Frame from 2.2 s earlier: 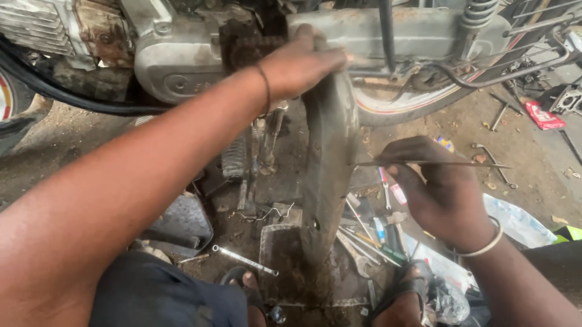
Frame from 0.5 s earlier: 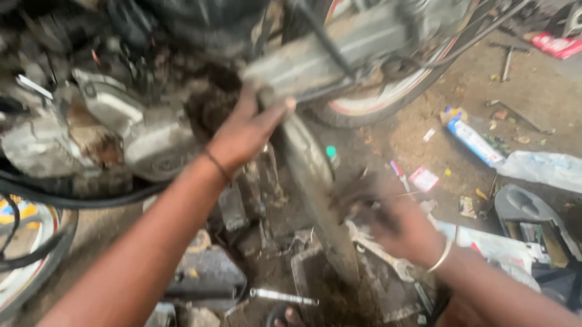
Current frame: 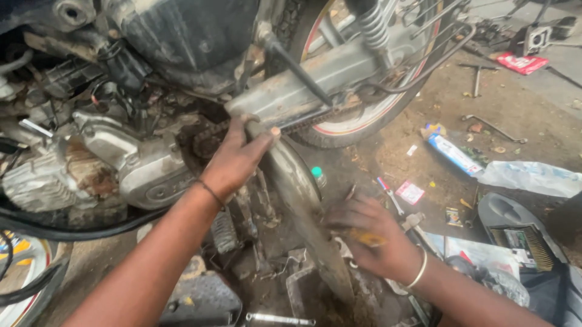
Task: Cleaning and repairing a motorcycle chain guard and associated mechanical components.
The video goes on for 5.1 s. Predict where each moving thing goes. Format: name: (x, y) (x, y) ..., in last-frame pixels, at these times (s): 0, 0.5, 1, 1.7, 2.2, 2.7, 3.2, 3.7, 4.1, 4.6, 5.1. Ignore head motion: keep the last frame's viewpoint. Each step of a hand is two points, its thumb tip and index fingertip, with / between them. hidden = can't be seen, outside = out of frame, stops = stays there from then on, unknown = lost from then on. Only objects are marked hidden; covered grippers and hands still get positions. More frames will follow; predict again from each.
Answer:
grey metal chain guard: (303, 204) (307, 205) (333, 199) (334, 200) (335, 201) (333, 202) (331, 201) (330, 197) (329, 198) (328, 199) (320, 207)
flat scraper blade with yellow patch: (362, 236) (362, 205) (397, 171) (419, 171) (412, 169) (399, 197) (386, 230) (391, 200) (374, 222) (406, 179) (369, 229)
left hand: (273, 132)/(256, 118) (279, 133)/(254, 120) (303, 144)/(289, 106) (305, 145)/(293, 108) (303, 143)/(288, 106) (298, 141)/(283, 109) (288, 139)/(277, 109) (289, 139)/(278, 112) (289, 139)/(276, 113) (279, 142)/(284, 112) (272, 124)/(266, 121)
right hand: (348, 242)/(328, 230) (344, 222)/(338, 218) (374, 187)/(363, 178) (389, 198)/(386, 192) (388, 201)/(376, 194) (383, 213)/(370, 204) (379, 233)/(369, 229) (372, 221)/(368, 214) (371, 231)/(365, 226) (393, 192)/(386, 185) (398, 290)/(365, 204)

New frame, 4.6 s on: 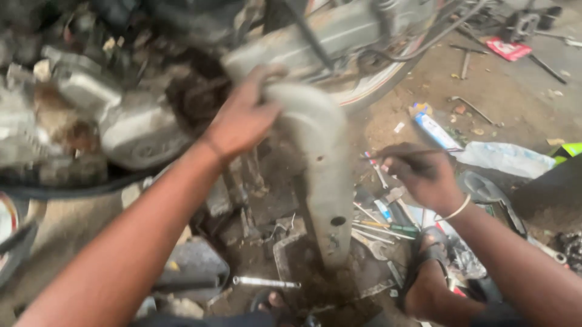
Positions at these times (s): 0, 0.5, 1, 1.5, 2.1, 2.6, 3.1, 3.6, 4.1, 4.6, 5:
grey metal chain guard: (326, 168) (314, 177) (314, 181) (323, 182) (314, 182) (319, 182) (320, 180) (322, 183) (326, 180) (329, 181) (329, 184)
flat scraper blade with yellow patch: (400, 154) (362, 200) (365, 205) (360, 198) (359, 197) (359, 192) (363, 189) (365, 190) (368, 181) (391, 150) (376, 182)
left hand: (279, 105)/(285, 73) (272, 85)/(263, 84) (288, 100)/(278, 102) (312, 99)/(287, 102) (291, 92)/(269, 99) (294, 89)/(271, 95) (298, 93)/(276, 96) (299, 92)/(277, 93) (307, 93)/(283, 99) (310, 93)/(286, 99) (310, 98)/(289, 104)
right hand: (387, 167)/(380, 159) (385, 259)/(361, 176) (371, 222)/(358, 194) (357, 213)/(356, 186) (354, 209)/(353, 187) (355, 205)/(351, 177) (358, 201)/(352, 178) (367, 203)/(358, 182) (366, 193)/(360, 174) (385, 168)/(377, 149) (377, 198)/(369, 178)

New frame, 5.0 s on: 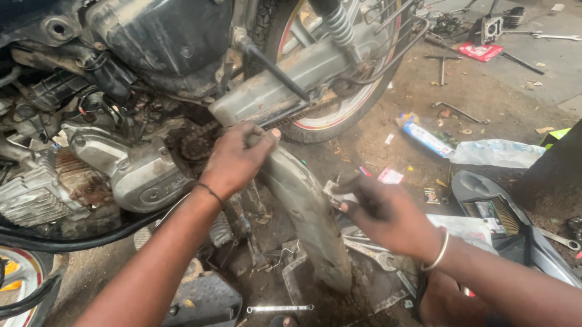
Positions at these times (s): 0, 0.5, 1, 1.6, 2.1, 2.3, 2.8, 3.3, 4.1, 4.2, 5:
grey metal chain guard: (306, 204) (305, 207) (310, 205) (312, 209) (318, 210) (323, 212) (333, 217) (341, 225) (362, 235) (363, 234) (386, 248)
flat scraper blade with yellow patch: (345, 196) (339, 197) (348, 190) (344, 177) (360, 196) (351, 180) (361, 173) (384, 186) (396, 187) (404, 202) (364, 161)
left hand: (276, 135)/(262, 141) (281, 136)/(267, 143) (270, 124)/(269, 133) (273, 126)/(272, 122) (279, 128)/(280, 123) (286, 131)/(287, 130) (304, 135)/(301, 124) (313, 147)/(312, 131) (337, 170)/(341, 124) (341, 165)/(333, 115) (363, 224)/(339, 123)
right hand: (348, 210)/(338, 194) (339, 208)/(332, 194) (346, 204)/(339, 190) (344, 189)/(332, 173) (360, 210)/(350, 194) (348, 191)/(341, 182) (365, 192)/(348, 173) (384, 205)/(368, 188) (393, 207)/(382, 190) (397, 220)/(385, 200) (352, 192)/(349, 172)

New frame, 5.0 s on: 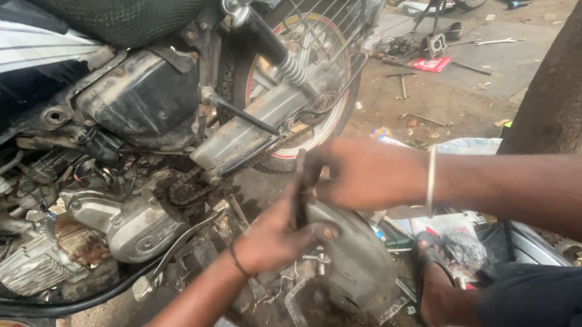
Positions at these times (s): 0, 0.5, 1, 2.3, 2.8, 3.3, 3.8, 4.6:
grey metal chain guard: (353, 250) (355, 255) (361, 255) (342, 236) (314, 232) (299, 210) (296, 211) (291, 215)
flat scraper blade with yellow patch: (321, 177) (364, 205) (372, 192) (407, 193) (331, 229) (293, 227) (294, 228) (290, 221)
left hand: (332, 232)/(298, 150) (344, 224)/(329, 164) (361, 229)/(354, 190) (332, 198)/(311, 183) (285, 186)/(262, 173) (262, 182)/(268, 164) (259, 180)/(263, 164) (257, 174)/(264, 166)
right hand: (312, 204)/(313, 189) (367, 227)/(353, 206) (367, 215)/(355, 201) (407, 220)/(395, 196) (334, 247)/(321, 221) (291, 239)/(289, 224) (290, 236)/(289, 225) (287, 226)/(286, 216)

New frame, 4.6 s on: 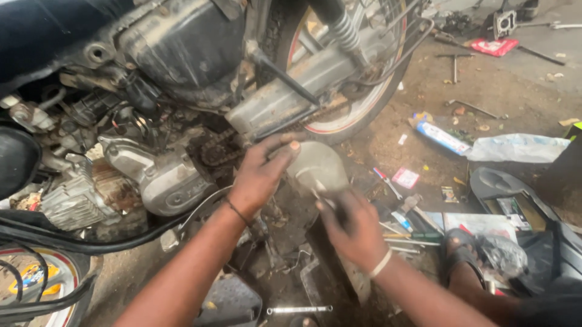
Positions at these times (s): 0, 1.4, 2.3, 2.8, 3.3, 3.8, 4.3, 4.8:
grey metal chain guard: (327, 195) (314, 202) (319, 202) (317, 200) (316, 203) (313, 204) stops
flat scraper blade with yellow patch: (326, 202) (311, 203) (304, 202) (305, 203) (302, 202) (298, 201) (301, 206) (293, 204)
left hand: (296, 148)/(303, 140) (280, 142)/(289, 140) (277, 139)/(281, 136) (273, 136)/(288, 137) (272, 141)/(289, 140) stops
right hand: (321, 206)/(322, 196) (308, 210)/(309, 202) (303, 211)/(303, 199) (300, 211)/(301, 201) (300, 210)/(299, 196) (296, 212)/(300, 202) (298, 214)/(297, 202) (288, 209)/(291, 200)

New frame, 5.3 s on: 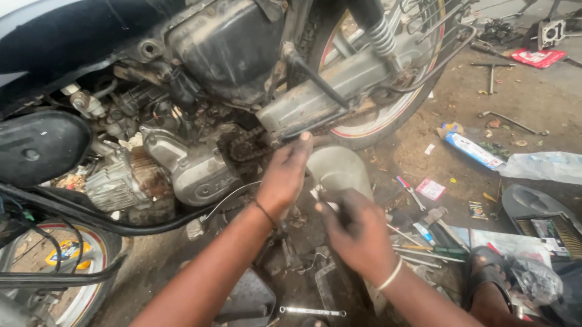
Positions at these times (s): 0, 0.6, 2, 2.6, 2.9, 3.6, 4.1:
grey metal chain guard: (347, 207) (348, 206) (348, 207) (345, 227) (341, 225) (354, 232) (353, 231)
flat scraper blade with yellow patch: (326, 202) (330, 206) (334, 200) (333, 183) (331, 185) (338, 184) (342, 194)
left hand: (305, 135)/(329, 143) (306, 139)/(329, 146) (308, 138)/(333, 145) (311, 137)/(336, 146) (303, 136)/(334, 144) (318, 146)/(347, 152) (315, 142)/(341, 147)
right hand: (322, 208)/(327, 200) (325, 210)/(327, 199) (330, 207)/(332, 197) (328, 190)/(331, 179) (329, 194)/(333, 181) (337, 195)/(341, 182) (341, 203)/(343, 188)

